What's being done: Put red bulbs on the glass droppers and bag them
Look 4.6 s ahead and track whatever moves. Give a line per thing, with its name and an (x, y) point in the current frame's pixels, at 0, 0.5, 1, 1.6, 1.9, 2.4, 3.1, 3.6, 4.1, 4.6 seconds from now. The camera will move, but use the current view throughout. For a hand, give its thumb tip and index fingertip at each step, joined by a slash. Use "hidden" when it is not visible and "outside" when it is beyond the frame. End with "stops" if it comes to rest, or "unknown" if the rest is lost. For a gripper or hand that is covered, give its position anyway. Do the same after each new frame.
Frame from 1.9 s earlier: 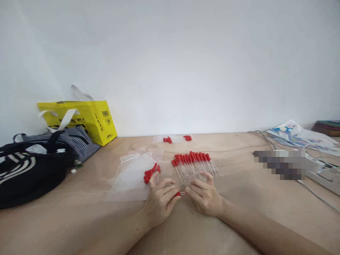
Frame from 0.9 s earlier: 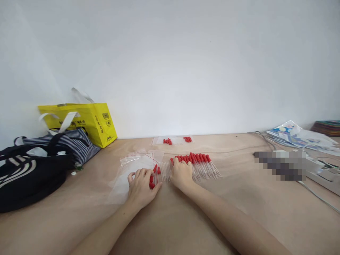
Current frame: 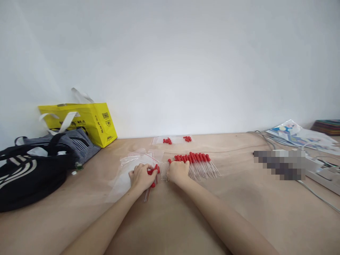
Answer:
red rubber bulb: (151, 171) (151, 169) (155, 165) (171, 182) (171, 181) (172, 182) (170, 182) (170, 185) (172, 190) (173, 193)
glass dropper tube: hidden hidden (185, 180) (184, 181) (183, 181) (183, 182) (183, 181) (182, 185) (182, 190) (181, 193)
left hand: (156, 170)/(153, 171) (154, 168)/(153, 170) (156, 166)/(155, 169) (170, 184)/(171, 184) (170, 183)/(174, 182) (171, 185)/(175, 183) (171, 185)/(174, 183) (172, 186)/(174, 185) (175, 190)/(176, 192) (178, 193)/(178, 197)
right hand: (170, 170)/(172, 170) (172, 163)/(174, 169) (194, 187)/(195, 192) (194, 185)/(190, 188) (193, 187)/(185, 185) (194, 187)/(185, 184) (193, 185)/(187, 185) (191, 190)/(183, 191) (196, 194)/(188, 194) (192, 197)/(185, 197)

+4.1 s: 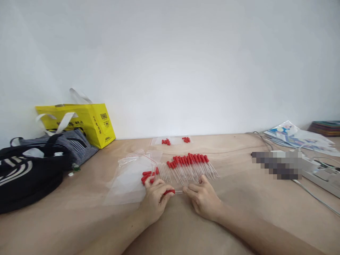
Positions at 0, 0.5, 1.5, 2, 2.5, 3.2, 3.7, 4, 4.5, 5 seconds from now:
glass dropper tube: (180, 192) (179, 194) (180, 175) hidden hidden hidden hidden hidden hidden hidden
red rubber bulb: hidden hidden hidden hidden (155, 171) (164, 181) (172, 190) (172, 189) (170, 186) (168, 189)
glass dropper tube: hidden hidden hidden hidden hidden (173, 173) (189, 181) (184, 186) (182, 186) (180, 190)
left hand: (173, 192)/(174, 194) (175, 195)/(175, 199) (156, 175)/(156, 168) (152, 175)/(154, 175) (159, 170)/(155, 171) (155, 165)/(153, 173) (169, 192)/(170, 194) (169, 191)/(170, 192) (168, 189)/(173, 187) (169, 190)/(171, 193)
right hand: (194, 196)/(185, 196) (190, 198)/(182, 199) (185, 176)/(181, 172) (175, 170)/(174, 168) (169, 173)/(172, 173) (176, 174)/(177, 178) (198, 185)/(194, 189) (193, 190)/(189, 194) (194, 190)/(189, 194) (192, 195)/(183, 196)

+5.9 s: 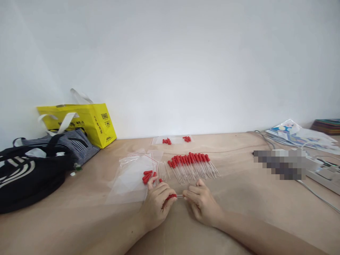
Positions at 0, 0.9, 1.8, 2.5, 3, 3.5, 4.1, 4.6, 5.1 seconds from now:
red rubber bulb: (162, 183) (162, 183) (162, 183) (162, 185) (156, 178) (176, 194) (169, 184) (170, 187) (170, 192)
glass dropper tube: hidden hidden hidden hidden hidden (188, 189) (181, 183) (180, 187) (180, 192)
left hand: (175, 195)/(176, 200) (169, 191)/(167, 198) (156, 181)/(157, 177) (162, 186)/(165, 185) (156, 181)/(160, 181) (172, 195)/(177, 189) (168, 185)/(171, 187) (171, 188)/(174, 191) (173, 192)/(175, 195)
right hand: (190, 198)/(186, 204) (188, 194)/(184, 199) (174, 169)/(174, 168) (168, 171)/(171, 171) (171, 172)/(172, 170) (199, 189)/(196, 193) (198, 189)/(185, 185) (189, 192)/(181, 190) (190, 196)/(185, 197)

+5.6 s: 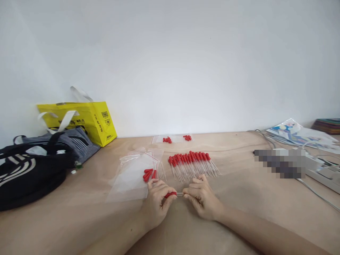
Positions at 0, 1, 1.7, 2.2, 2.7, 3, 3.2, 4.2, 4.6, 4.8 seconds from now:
red rubber bulb: (171, 194) (162, 181) (162, 156) (164, 159) (167, 162) stops
glass dropper tube: (180, 194) (178, 186) (165, 169) (168, 170) (171, 171) stops
red rubber bulb: hidden hidden hidden hidden hidden hidden (150, 172) (162, 171) (171, 183) (172, 184)
left hand: (175, 194)/(175, 198) (170, 182)/(169, 180) (167, 157)/(164, 153) unknown
right hand: (186, 194)/(186, 201) (187, 188)/(188, 196) (187, 188)/(188, 195) (188, 191)/(188, 197) (188, 189)/(185, 193) (175, 180)/(176, 181) (165, 174)/(168, 171) (196, 190)/(198, 192) (200, 191)/(202, 193) (194, 194)/(196, 190)

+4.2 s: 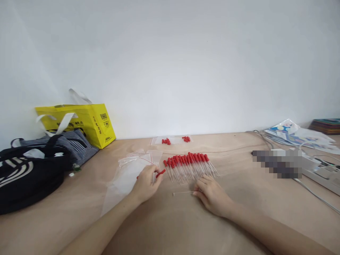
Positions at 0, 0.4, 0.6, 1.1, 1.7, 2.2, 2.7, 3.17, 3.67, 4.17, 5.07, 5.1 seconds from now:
red rubber bulb: (161, 173) (170, 185) (170, 186) (171, 188) (171, 189) (171, 192) (171, 192) (172, 195) (165, 176) (161, 158) (162, 162) (162, 162)
glass dropper tube: (184, 193) (187, 193) (186, 191) (184, 185) (181, 189) (181, 191) (181, 192) (180, 194) (177, 186) (165, 173) stops
left hand: (160, 175)/(160, 176) (171, 186)/(174, 185) (172, 188)/(175, 187) (173, 189)/(174, 190) (173, 189)/(175, 192) (175, 191)/(175, 196) (175, 191)/(175, 195) (177, 196)/(177, 199) (171, 179)/(167, 172) (167, 158)/(165, 157) (147, 171)/(145, 173) (147, 172)/(146, 172)
right hand: (195, 191)/(196, 194) (198, 193)/(201, 194) (193, 196)/(195, 191) (191, 186)/(192, 190) (189, 189)/(188, 197) (192, 192)/(190, 198) (191, 192)/(189, 198) (186, 194)/(186, 202) (184, 194)/(179, 196) (186, 197)/(180, 195) (172, 186)/(173, 187) (170, 185)/(171, 186)

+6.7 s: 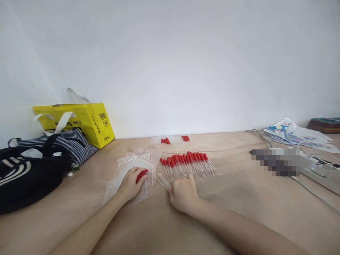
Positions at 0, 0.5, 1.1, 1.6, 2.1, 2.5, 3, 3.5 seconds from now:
red rubber bulb: (143, 172) (144, 171) (154, 177) (168, 193) (168, 192) (169, 192) (170, 197) (173, 201)
glass dropper tube: (163, 184) (186, 192) (184, 191) (180, 195) (183, 188) (180, 191) (180, 196) (180, 200)
bunch of glass dropper tubes: (165, 181) (188, 186) (184, 186) stops
left hand: (145, 175)/(147, 171) (146, 174)/(147, 174) (155, 178)/(158, 178) (170, 195)/(173, 196) (170, 194)/(172, 193) (171, 194)/(174, 195) (173, 197)/(175, 200) (176, 202)/(177, 205)
right hand: (171, 190)/(175, 194) (200, 193)/(203, 196) (198, 190)/(201, 191) (187, 197)/(188, 194) (194, 187)/(194, 192) (191, 193)/(186, 198) (195, 200)/(188, 203) (189, 202)/(187, 208)

